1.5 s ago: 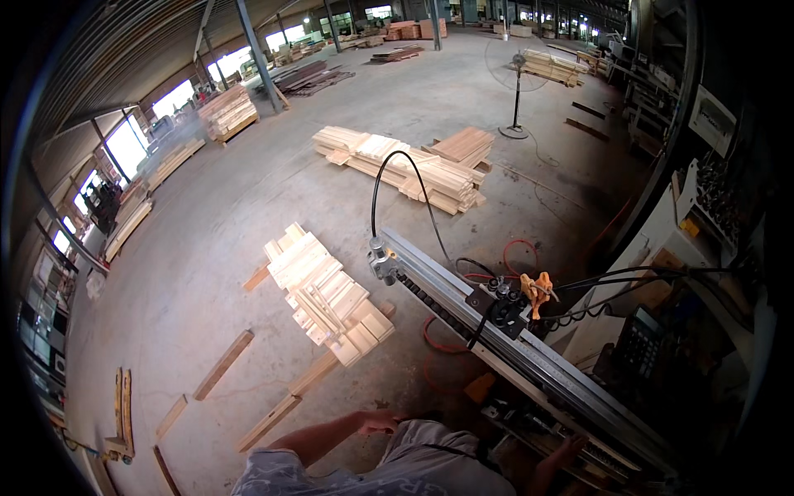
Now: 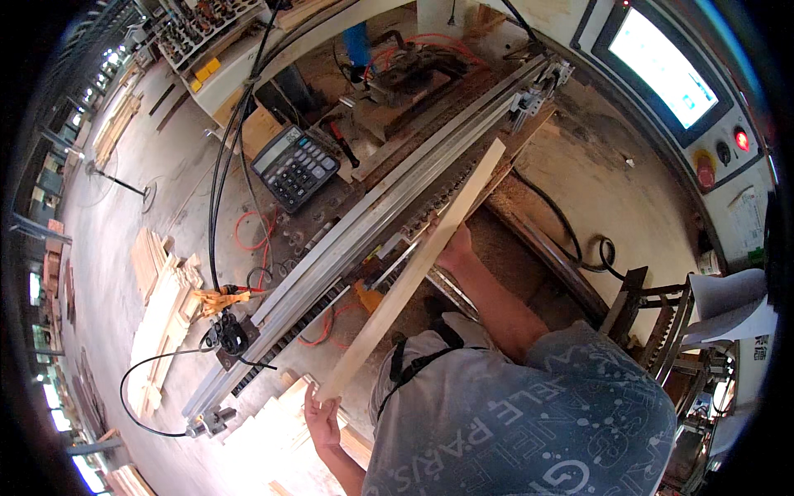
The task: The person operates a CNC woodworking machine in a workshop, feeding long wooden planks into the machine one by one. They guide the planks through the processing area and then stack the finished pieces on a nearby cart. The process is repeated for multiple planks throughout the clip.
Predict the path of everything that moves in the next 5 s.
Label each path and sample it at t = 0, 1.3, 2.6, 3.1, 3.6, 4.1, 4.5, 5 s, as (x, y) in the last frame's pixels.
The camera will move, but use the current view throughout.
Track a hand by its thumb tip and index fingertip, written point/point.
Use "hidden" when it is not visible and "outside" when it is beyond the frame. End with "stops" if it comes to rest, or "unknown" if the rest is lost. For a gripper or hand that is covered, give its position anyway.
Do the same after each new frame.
long pale wooden plank: (418, 267) (382, 242) (381, 247) (372, 254) (367, 257) (381, 247) (375, 251) (388, 247)
left hand: (327, 400)/(317, 387) (278, 351)/(279, 347) (307, 334)/(292, 332) (310, 333)/(295, 328) (299, 340)/(293, 335) (302, 339)/(289, 329) (293, 344)/(285, 338) (285, 341)/(289, 341)
right hand: (452, 212)/(434, 211) (442, 194)/(455, 178) (484, 264)/(480, 265) (460, 293)/(458, 295) (465, 341)/(466, 339) (478, 342)/(480, 339) (459, 231)/(457, 228) (415, 223)/(431, 201)

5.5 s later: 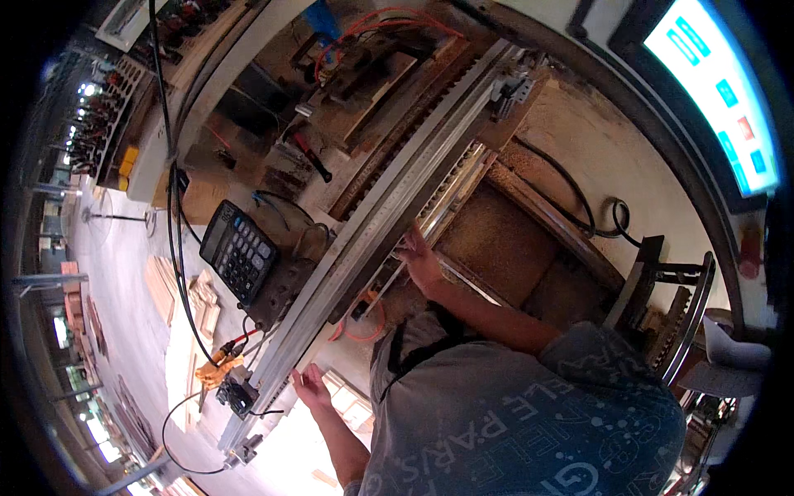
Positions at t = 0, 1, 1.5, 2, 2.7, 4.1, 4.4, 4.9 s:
long pale wooden plank: (378, 270) (468, 303) (542, 409) (593, 422) (634, 452) hidden hidden hidden
left hand: (291, 372)/(299, 365) (343, 411)/(343, 398) (367, 410)/(380, 401) (444, 434)/(450, 420) (602, 444)/(601, 434) (338, 422)/(329, 414) (240, 399)/(222, 395) (230, 382)/(219, 383)
right hand: (397, 250)/(413, 220) (490, 298)/(488, 307) (564, 424)/(558, 420) (609, 437)/(605, 432) (643, 453)/(641, 448) (550, 346)/(550, 350) (522, 338)/(526, 336) (527, 195)/(524, 197)

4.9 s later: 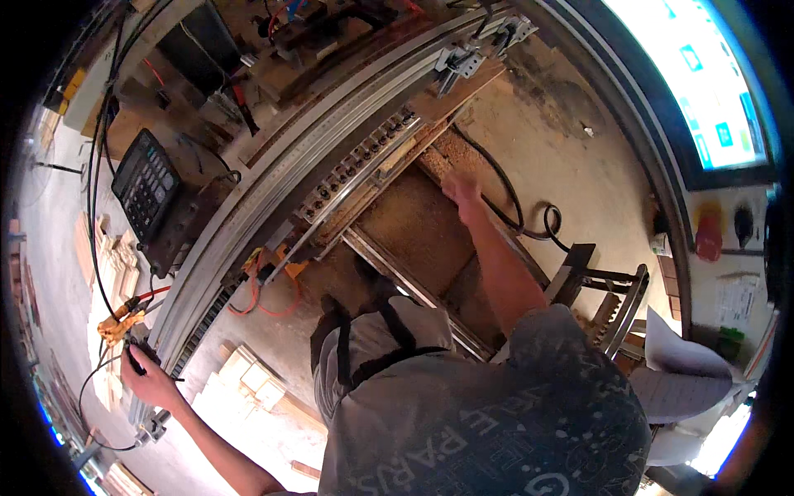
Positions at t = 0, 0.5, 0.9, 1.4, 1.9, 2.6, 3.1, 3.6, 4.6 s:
left hand: (133, 348)/(124, 350) (126, 354)/(126, 361) (126, 373)/(118, 358) (129, 372)/(126, 358) (126, 372)/(129, 363) (123, 362)/(122, 358) (131, 374)/(126, 356) (127, 357)/(118, 333) (238, 393)/(227, 385)
right hand: (451, 173)/(449, 176) (432, 113)/(447, 104) (429, 111)/(443, 102) (428, 108)/(442, 101) (428, 108)/(444, 97) (435, 108)/(438, 103) (386, 255)/(385, 245) (413, 291)/(415, 288) (438, 397)/(440, 395)

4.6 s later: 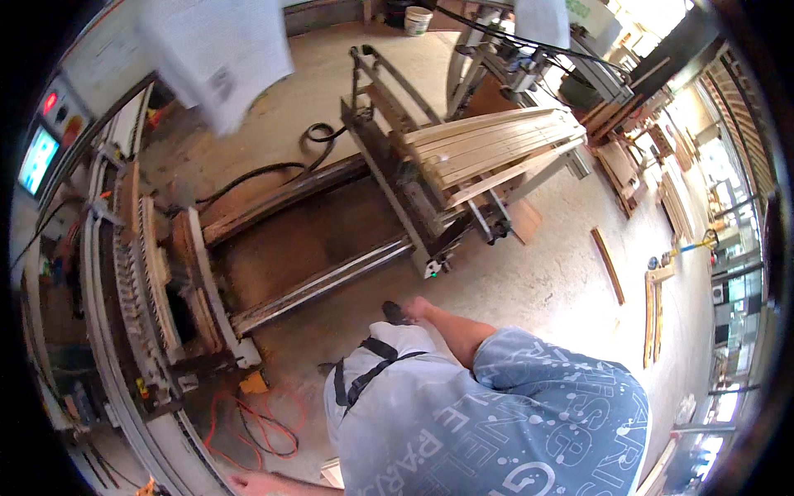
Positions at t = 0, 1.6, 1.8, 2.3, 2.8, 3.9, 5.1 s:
pair of pale wooden planks: hidden (350, 257) (287, 289) (191, 341) (166, 332) (163, 364) (166, 356)
left hand: (229, 474)/(224, 477) (347, 355)/(319, 350) (319, 403)/(297, 396) (267, 432)/(261, 424) (240, 427)/(238, 431) (228, 487)/(231, 484) (228, 485)/(234, 485)
right hand: (405, 315)/(406, 311) (352, 297)/(337, 285) (301, 349)/(279, 333) (221, 408)/(207, 395) (156, 347)/(159, 347) (145, 304)/(141, 295) (147, 295)/(142, 288)

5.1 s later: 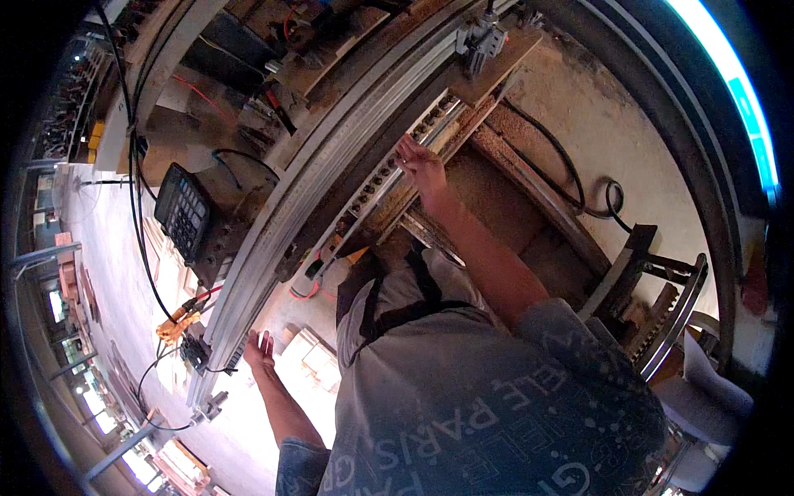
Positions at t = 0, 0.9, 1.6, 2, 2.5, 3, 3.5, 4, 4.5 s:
pair of pale wooden planks: (345, 213) (328, 229) (337, 218) (339, 215) (349, 214) (352, 212) (343, 215) (355, 241) (354, 242)
left hand: (251, 331)/(254, 331) (270, 323)/(256, 317) (267, 320)/(256, 318) (265, 327)/(256, 318) (252, 323)/(258, 320) (253, 327)/(258, 322) (253, 324)/(259, 320) (277, 370)/(269, 357) (276, 363)/(278, 356)
right hand: (407, 160)/(407, 137) (468, 290)/(471, 287) (437, 267)/(436, 268) (415, 172)/(415, 158) (377, 175)/(398, 150) (372, 187)/(396, 153) (380, 173)/(392, 146) (420, 160)/(396, 158) (419, 158)/(402, 154)

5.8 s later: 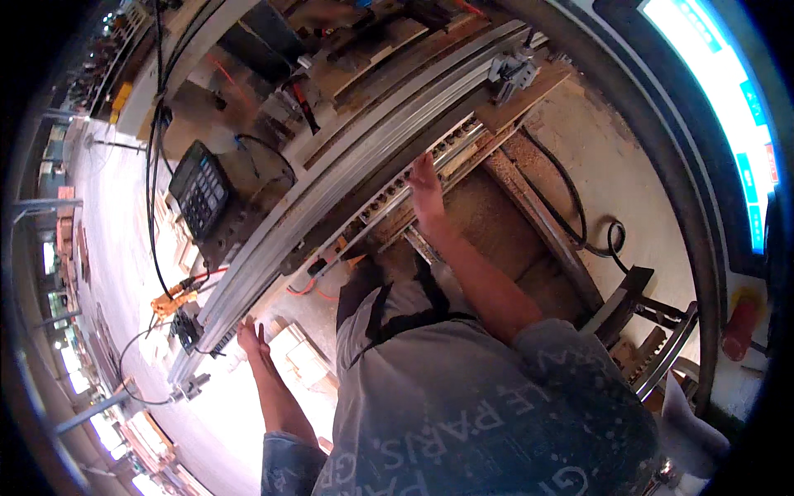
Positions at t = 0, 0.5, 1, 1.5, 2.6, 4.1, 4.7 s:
pair of pale wooden planks: (352, 221) (351, 217) (335, 232) (324, 243) (346, 221) (350, 257) (332, 318)
left hand: (244, 322)/(240, 318) (268, 314)/(259, 306) (269, 312)/(256, 308) (270, 308)/(257, 302) (267, 311)/(254, 300) (276, 361)/(273, 352) (242, 375)/(257, 361)
right hand: (411, 179)/(427, 153) (442, 185)/(437, 180) (470, 293)/(472, 291) (432, 316)/(435, 314) (418, 192)/(424, 175) (353, 253)/(351, 254) (401, 271)/(395, 254)

